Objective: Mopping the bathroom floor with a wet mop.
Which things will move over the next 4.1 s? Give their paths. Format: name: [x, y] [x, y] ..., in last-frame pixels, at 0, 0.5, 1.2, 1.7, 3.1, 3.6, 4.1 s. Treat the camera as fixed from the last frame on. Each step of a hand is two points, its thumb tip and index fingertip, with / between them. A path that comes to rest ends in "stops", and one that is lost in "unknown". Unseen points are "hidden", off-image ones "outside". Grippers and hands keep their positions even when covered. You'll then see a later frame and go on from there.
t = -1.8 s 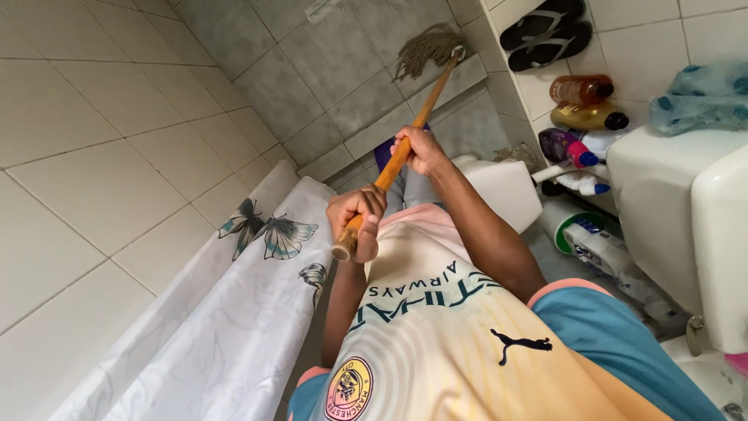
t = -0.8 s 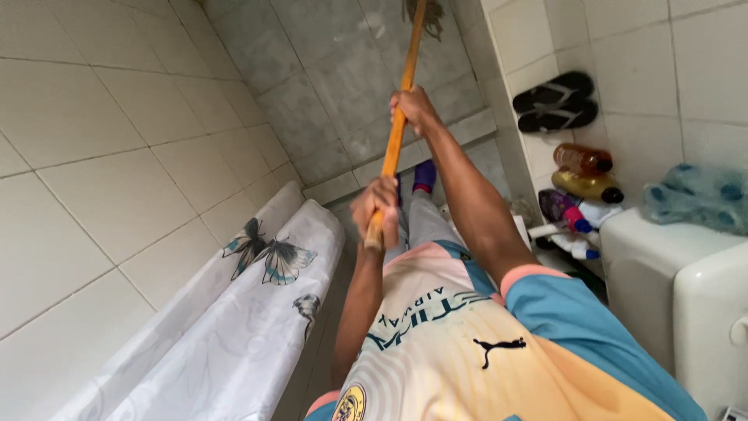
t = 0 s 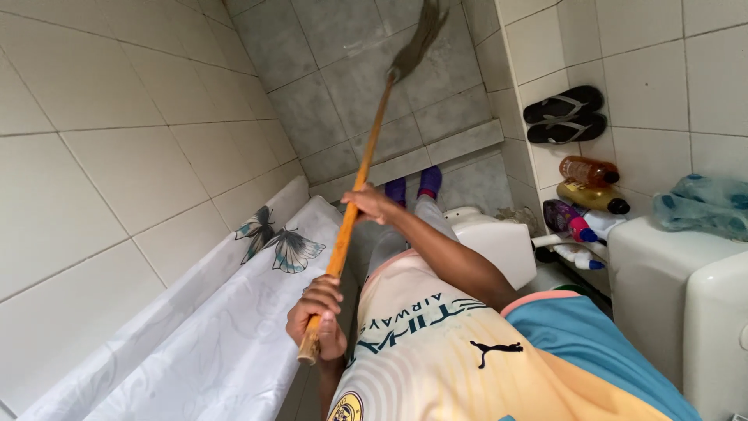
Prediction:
string mop with orange wooden handle: [363, 175] [352, 103] [382, 96] [370, 84] [391, 140] [393, 119] [425, 145]
left hand: [332, 318]/[333, 316] [350, 198]/[348, 201] [351, 256]/[348, 262] [345, 262]/[340, 261] [366, 324]/[358, 326] [371, 277]/[362, 280] [397, 261]/[388, 261]
right hand: [342, 196]/[348, 201] [345, 106]/[345, 114] [371, 99]/[370, 106] [364, 61]/[366, 70] [388, 118]/[392, 119] [387, 95]/[390, 96] [415, 146]/[416, 151]

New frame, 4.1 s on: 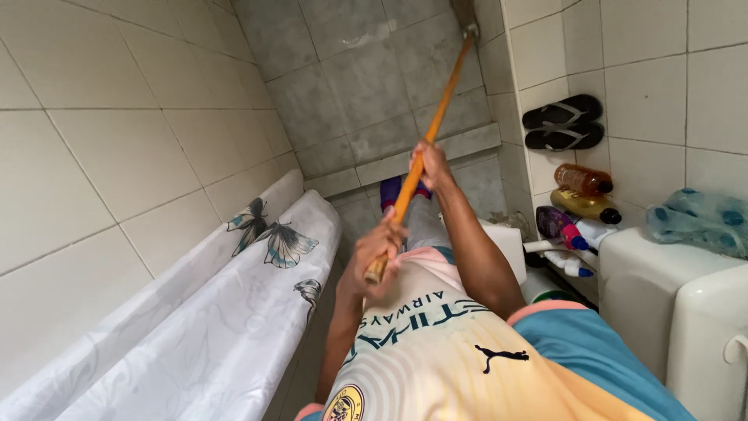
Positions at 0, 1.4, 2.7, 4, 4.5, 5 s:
string mop with orange wooden handle: [428, 143] [390, 131] [384, 132] [377, 154] [360, 155] [405, 170]
left hand: [396, 260]/[387, 259] [363, 334]/[351, 329] [351, 322]/[338, 314] [347, 350]/[335, 339] [346, 348]/[331, 342] [378, 309]/[365, 306]
right hand: [416, 144]/[416, 148] [375, 133]/[378, 139] [379, 100]/[385, 96] [371, 130]/[376, 129] [353, 136]/[359, 130] [394, 171]/[393, 177]

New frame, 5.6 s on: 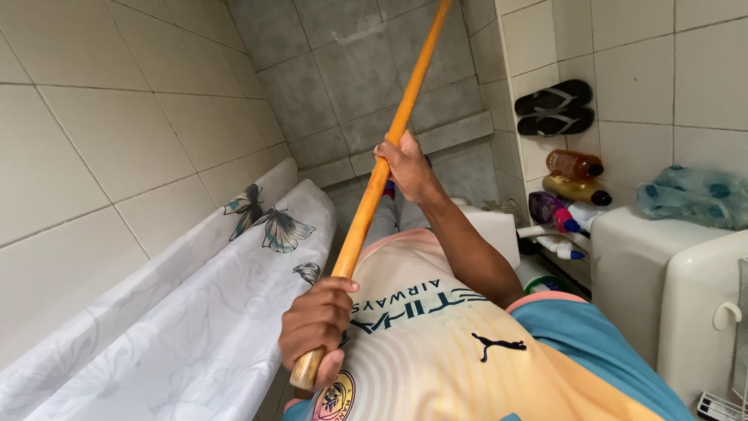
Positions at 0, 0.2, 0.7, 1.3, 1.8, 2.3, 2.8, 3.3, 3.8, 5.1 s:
string mop with orange wooden handle: [389, 152] [394, 151] [382, 172] [385, 104] [387, 154] [388, 176] [391, 173] [364, 119] [392, 115] [369, 192]
left hand: [341, 356]/[332, 345] [349, 327]/[340, 324] [356, 313]/[343, 313] [374, 237]/[362, 238] [362, 343]/[350, 337] [368, 309]/[354, 308] [364, 334]/[352, 335] [382, 305]/[364, 304] [417, 267]/[400, 269] unknown
right hand: [380, 146]/[384, 142] [385, 149]/[388, 147] [367, 181]/[369, 187] [375, 88]/[379, 98] [378, 153]/[379, 151] [373, 191]/[376, 201] [377, 180]/[380, 190] [349, 119]/[352, 128] [376, 107]/[378, 109] [364, 114]/[358, 124]

